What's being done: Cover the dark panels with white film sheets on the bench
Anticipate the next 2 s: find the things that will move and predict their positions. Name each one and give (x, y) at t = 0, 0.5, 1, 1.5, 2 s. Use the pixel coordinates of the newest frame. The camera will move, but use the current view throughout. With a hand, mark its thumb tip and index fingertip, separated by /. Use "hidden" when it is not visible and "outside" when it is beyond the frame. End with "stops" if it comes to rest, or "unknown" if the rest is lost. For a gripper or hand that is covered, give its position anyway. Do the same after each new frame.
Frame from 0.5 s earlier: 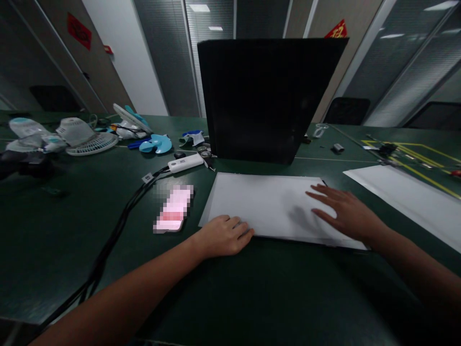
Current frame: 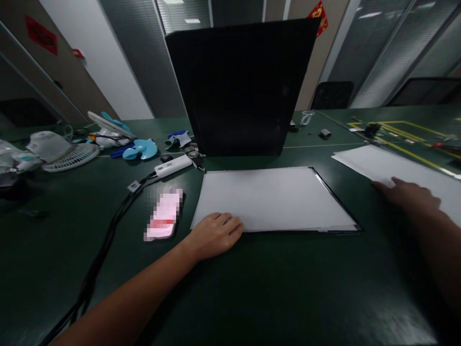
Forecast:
translucent white film sheet: (403, 176) (374, 176) (267, 197) (270, 199) (273, 199)
right hand: (374, 182)/(396, 180) (346, 183)/(349, 179) (289, 228)/(276, 212) (293, 227)/(277, 215) (374, 182)/(395, 184)

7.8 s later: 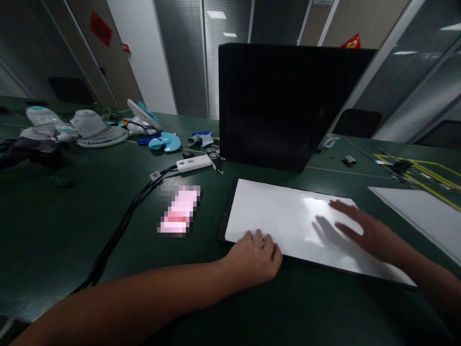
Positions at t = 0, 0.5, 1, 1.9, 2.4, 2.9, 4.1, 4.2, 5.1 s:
matte white film sheet: (429, 216) (429, 216) (375, 191) (312, 224) (309, 227) (309, 227) hidden hidden hidden
translucent white film sheet: hidden hidden (422, 210) (422, 210) (422, 210) (407, 211) (302, 227) stops
translucent white film sheet: hidden hidden hidden hidden hidden (434, 211) (434, 211) (434, 211) (460, 234)

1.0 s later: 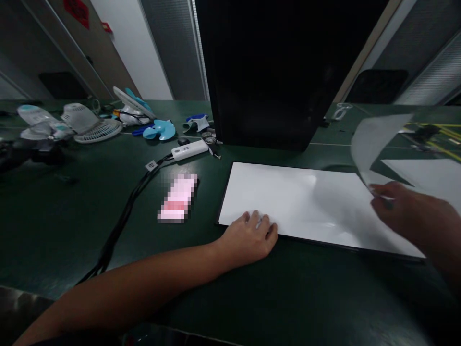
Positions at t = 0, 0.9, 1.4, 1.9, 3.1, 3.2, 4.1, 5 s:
matte white film sheet: (385, 163) (307, 205) (308, 207) (308, 207) hidden hidden hidden hidden
translucent white film sheet: (432, 177) (432, 177) (432, 177) (423, 184) (302, 207) (302, 207) (302, 207) hidden
translucent white film sheet: hidden hidden hidden (458, 182) (458, 182) (458, 182) outside (315, 210)
right hand: (374, 200)/(380, 192) (319, 237)/(303, 219) unknown

